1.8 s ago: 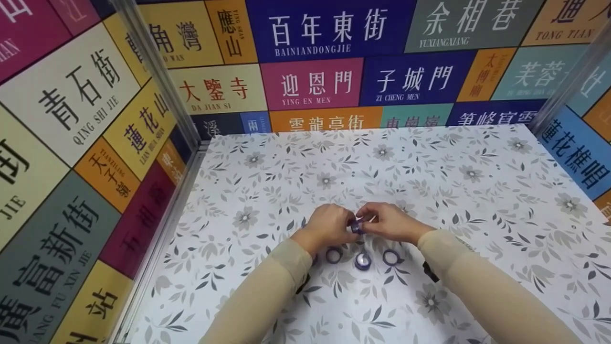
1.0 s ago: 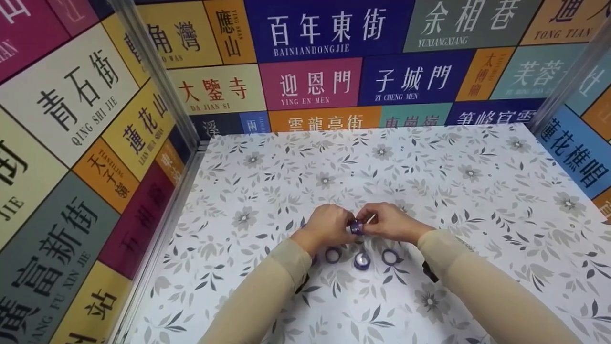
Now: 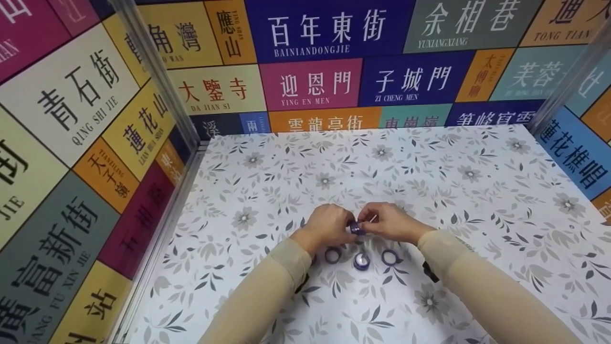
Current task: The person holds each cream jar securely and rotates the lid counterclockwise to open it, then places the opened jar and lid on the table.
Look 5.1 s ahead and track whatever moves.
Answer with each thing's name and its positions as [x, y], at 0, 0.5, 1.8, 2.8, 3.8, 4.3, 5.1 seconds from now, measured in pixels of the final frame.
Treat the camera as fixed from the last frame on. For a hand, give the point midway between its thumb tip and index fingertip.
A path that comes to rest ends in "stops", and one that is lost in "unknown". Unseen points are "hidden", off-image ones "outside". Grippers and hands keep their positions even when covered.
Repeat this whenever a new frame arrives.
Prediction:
round purple jar lid: [360, 228] [360, 227] [377, 226] [383, 231] stops
right hand: [365, 220] [366, 221] [381, 221] [390, 226] stops

